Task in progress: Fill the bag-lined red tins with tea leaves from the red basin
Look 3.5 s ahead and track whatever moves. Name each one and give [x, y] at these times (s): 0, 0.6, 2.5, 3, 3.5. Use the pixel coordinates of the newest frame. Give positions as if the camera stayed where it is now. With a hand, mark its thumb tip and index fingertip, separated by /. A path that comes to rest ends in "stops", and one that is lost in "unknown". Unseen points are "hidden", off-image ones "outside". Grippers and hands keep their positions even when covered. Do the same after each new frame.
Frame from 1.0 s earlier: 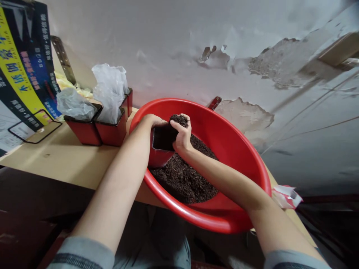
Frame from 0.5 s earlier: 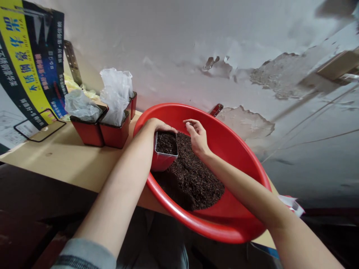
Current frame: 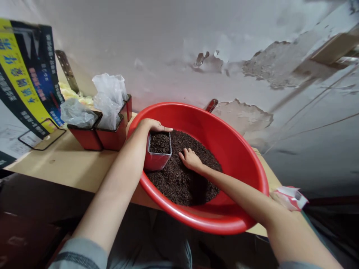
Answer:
red square tea tin: [158, 152] [153, 148] [150, 147] stops
clear plastic liner bag: [159, 152] [154, 148] [152, 146] stops
left hand: [173, 131]/[165, 131] [156, 149]/[157, 146] [152, 142]/[153, 142] [149, 144]/[149, 145] [142, 126]/[145, 122]

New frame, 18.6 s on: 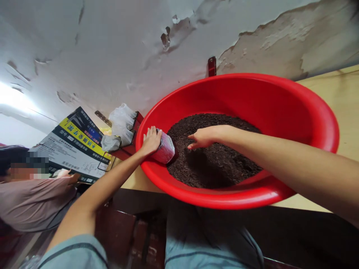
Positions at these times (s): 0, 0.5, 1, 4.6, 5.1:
red square tea tin: [164, 149] [164, 148] [163, 144] [174, 146] [171, 146]
clear plastic liner bag: [164, 147] [164, 147] [164, 143] [171, 130] [165, 128]
left hand: [158, 129]/[154, 125] [162, 132]/[147, 127] [163, 138]/[147, 121] [175, 118]/[180, 110] unknown
right hand: [189, 149]/[188, 140] [189, 150]/[187, 141] [191, 148]/[189, 136] [171, 129]/[172, 131] [165, 133]/[160, 128]

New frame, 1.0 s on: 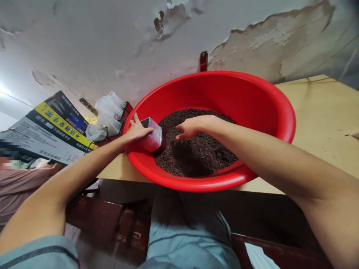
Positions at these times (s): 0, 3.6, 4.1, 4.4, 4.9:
red square tea tin: [151, 136] [162, 138] [159, 137] [161, 137] [155, 148]
clear plastic liner bag: [153, 134] [159, 121] [154, 120] [149, 116] [149, 133]
left hand: [152, 130]/[136, 112] [163, 109]/[167, 100] unknown
right hand: [177, 139]/[177, 129] [160, 120]/[160, 123] [154, 125]/[149, 120] [151, 120]/[155, 120] [147, 130]/[141, 128]

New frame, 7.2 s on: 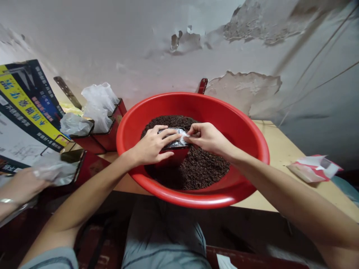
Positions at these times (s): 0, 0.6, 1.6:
clear plastic liner bag: [178, 137] [176, 136] [185, 136]
left hand: [172, 153]/[181, 137] [173, 151]/[176, 143] [187, 152]/[186, 152]
right hand: [183, 140]/[188, 140] [180, 141]/[178, 140] [191, 145]/[182, 134]

